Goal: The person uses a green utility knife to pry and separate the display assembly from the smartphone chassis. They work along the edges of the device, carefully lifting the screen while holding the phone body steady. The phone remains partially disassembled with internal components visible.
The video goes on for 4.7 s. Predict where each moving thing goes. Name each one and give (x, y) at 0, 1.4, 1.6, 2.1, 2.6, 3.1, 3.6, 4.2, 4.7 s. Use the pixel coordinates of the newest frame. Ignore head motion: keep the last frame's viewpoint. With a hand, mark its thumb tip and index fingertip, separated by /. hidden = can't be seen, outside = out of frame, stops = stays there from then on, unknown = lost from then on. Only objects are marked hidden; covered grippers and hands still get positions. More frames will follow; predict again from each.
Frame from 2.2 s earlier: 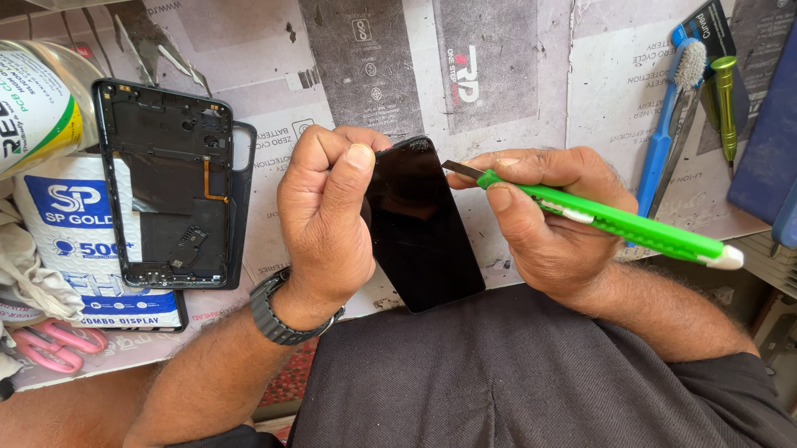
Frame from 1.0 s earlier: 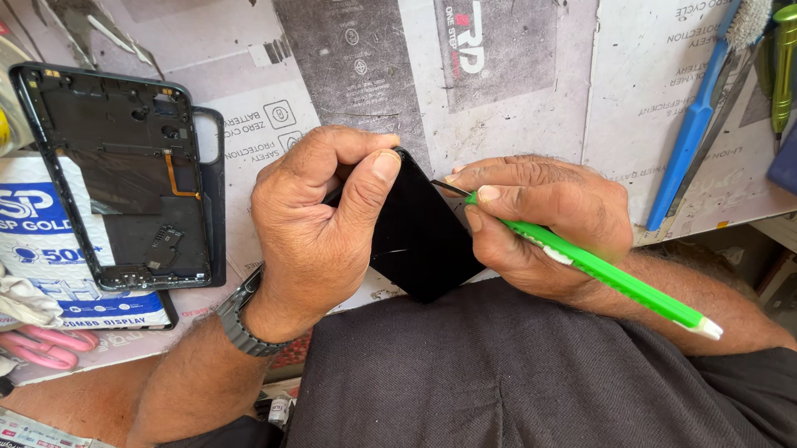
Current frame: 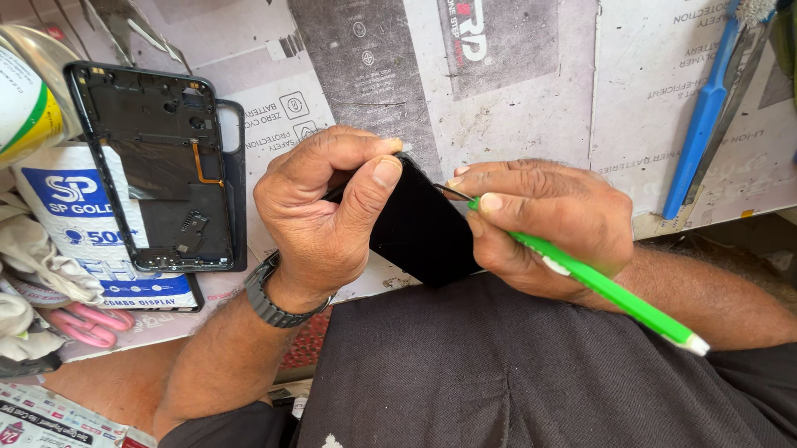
black smartphone with exposed internals: (411, 221) (414, 218) (414, 219) (413, 214) (416, 213) (418, 206) (417, 207) (411, 217) (408, 220)
green utility knife: (575, 270) (573, 275) (575, 275) (584, 269) (589, 273) (597, 272) (603, 278) (579, 271) (560, 276)
left hand: (391, 164)/(389, 155) (390, 162)/(390, 151) (392, 162)/(390, 153) (388, 156)/(386, 153) (389, 154)/(385, 151) (385, 148)/(386, 144) (384, 148)/(382, 143) (388, 150)/(389, 150) (388, 156)/(390, 143)
right hand: (463, 212)/(485, 191) (463, 208)/(494, 195) (465, 205)/(492, 192) (472, 221)/(500, 197) (479, 220)/(502, 202) (490, 213)/(512, 204) (493, 216)/(514, 208) (464, 203)/(493, 190) (449, 202)/(477, 191)

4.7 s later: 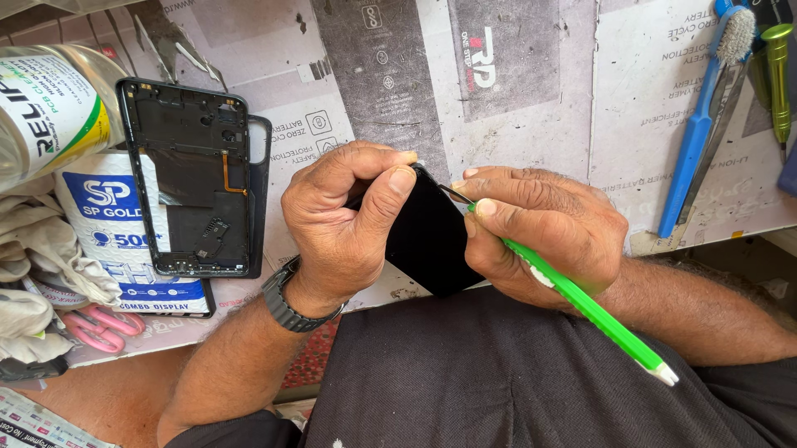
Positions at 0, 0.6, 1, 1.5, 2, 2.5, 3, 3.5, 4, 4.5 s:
black smartphone with exposed internals: (421, 231) (423, 231) (422, 230) (420, 231) (422, 235) (423, 237) (432, 248) (454, 270) (463, 264) (463, 249)
green utility knife: (559, 284) (565, 279) (561, 280) (554, 283) (558, 281) (560, 289) (632, 267) (690, 231) (701, 242) (754, 276)
left hand: (405, 173)/(407, 162) (405, 172)/(407, 163) (406, 170)/(406, 166) (404, 171)/(406, 162) (406, 174)/(408, 163) (407, 175)/(407, 173) (419, 177)/(418, 172) (431, 241)/(459, 176) (448, 283)/(494, 175) (426, 224)/(504, 148)
right hand: (458, 216)/(485, 206) (471, 212)/(492, 205) (466, 210)/(490, 199) (471, 205)/(489, 206) (468, 205)/(489, 205) (473, 213)/(493, 212) (517, 211)/(531, 202) (598, 220)/(601, 201) (608, 210)/(621, 193) (621, 200)/(658, 173)

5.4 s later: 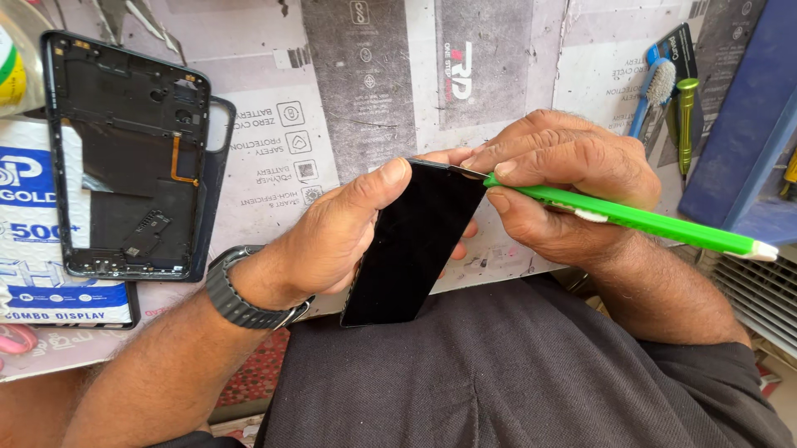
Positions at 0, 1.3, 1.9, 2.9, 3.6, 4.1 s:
green utility knife: (618, 215) (595, 219) (593, 220) (588, 237) (605, 233) (618, 247)
left hand: (397, 159)/(469, 163) (392, 160)/(469, 197) (392, 161)/(464, 198) (394, 161)/(467, 210) (399, 166)/(476, 197) (407, 180)/(475, 199)
right hand: (485, 186)/(506, 169) (471, 194)/(488, 175) (467, 189)/(483, 174) (466, 190)/(484, 182) (481, 183)/(502, 183) (502, 199)/(528, 186)

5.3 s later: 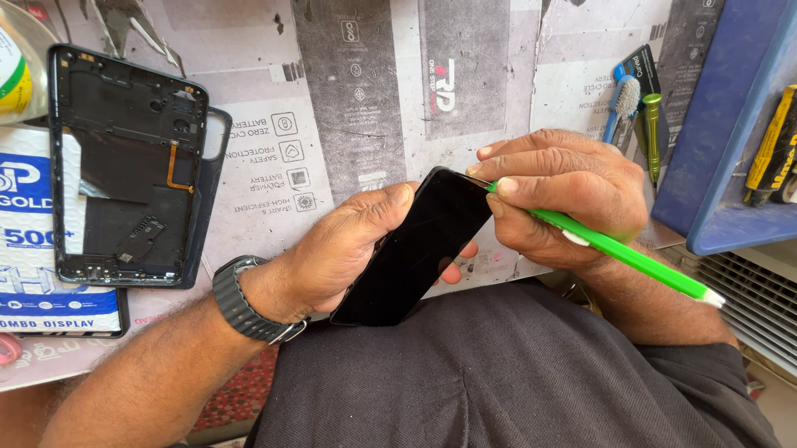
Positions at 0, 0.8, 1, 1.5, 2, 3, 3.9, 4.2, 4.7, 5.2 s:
black smartphone with exposed internals: (416, 248) (416, 248) (415, 247) (417, 250) (416, 251) (397, 217) (364, 249) (372, 283) (355, 274) (328, 285)
green utility knife: (593, 240) (599, 240) (597, 237) (618, 213) (616, 215) (528, 338) (519, 397) (525, 428) (499, 436) (533, 357)
left hand: (402, 185)/(464, 212) (404, 184)/(463, 222) (403, 184)/(462, 219) (404, 186)/(465, 219) (405, 188)/(463, 219) (340, 148)/(439, 174) (236, 248)/(358, 215) (249, 299)/(377, 251) (239, 296)/(360, 239) (188, 290)/(314, 252)
right hand: (482, 186)/(506, 178) (488, 192)/(514, 181) (485, 196)/(509, 183) (502, 182)/(523, 175) (503, 187)/(520, 175) (434, 248)/(454, 252) (420, 304)/(435, 307) (418, 320)/(437, 328) (406, 321)/(426, 333) (473, 272)/(493, 262)

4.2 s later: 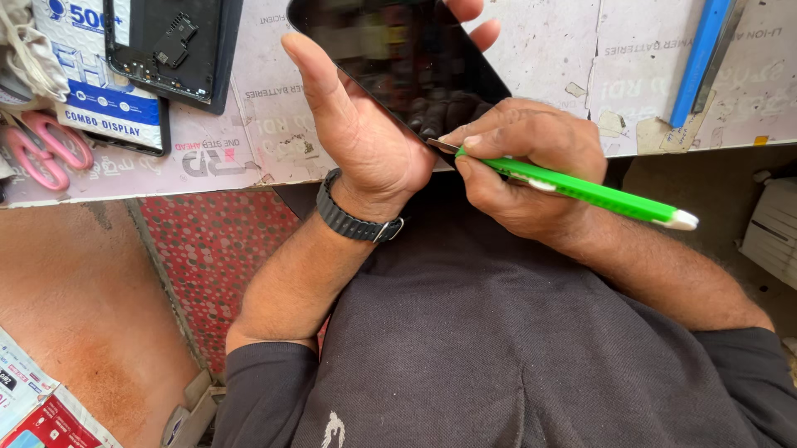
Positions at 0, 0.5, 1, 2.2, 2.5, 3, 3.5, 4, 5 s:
black smartphone with exposed internals: (405, 65) (390, 65) (360, 67) (411, 29) (375, 91) (362, 102) (376, 103) (372, 102) (412, 100)
green utility knife: (565, 185) (528, 194) (595, 146) (654, 92) (654, 92) (654, 92) (658, 27) (693, 14) (693, 14)
left hand: (277, 46)/(413, 19) (273, 62)/(399, 22) (225, 29)/(345, 12) (293, 21)/outside (213, 102)/outside (153, 90)/outside (166, 90)/outside (177, 103)/outside (231, 181)/outside
right hand: (460, 151)/(478, 141) (446, 151)/(465, 145) (535, 105)/(558, 71) (499, 140)/(511, 110) (484, 144)/(483, 135) (444, 201)/(521, 138) (550, 104)/(581, 64) (478, 177)/(506, 122) (451, 178)/(497, 93)

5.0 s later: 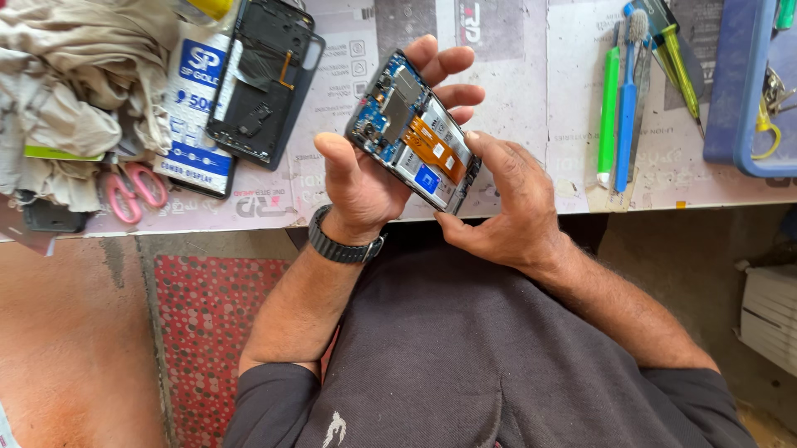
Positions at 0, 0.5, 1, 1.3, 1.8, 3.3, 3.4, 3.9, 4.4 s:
black smartphone with exposed internals: (416, 134) (428, 143) (440, 151) (453, 162) (454, 155) (444, 142) (446, 139) (425, 91) (440, 84)
left hand: (315, 150)/(425, 53) (403, 124)/(357, 51) (413, 119)/(391, 101) (417, 123)/(397, 99) (413, 127)/(399, 86) (407, 122)/(387, 80) (409, 124)/(389, 66) (385, 66)/(426, 34) (427, 61)/(466, 31)
right hand: (444, 207)/(468, 136) (471, 227)/(456, 161) (495, 221)/(470, 175) (513, 217)/(475, 185) (549, 184)/(480, 193) (533, 152)/(458, 166) (535, 152)/(460, 157) (508, 136)/(428, 149) (588, 122)/(606, 103)

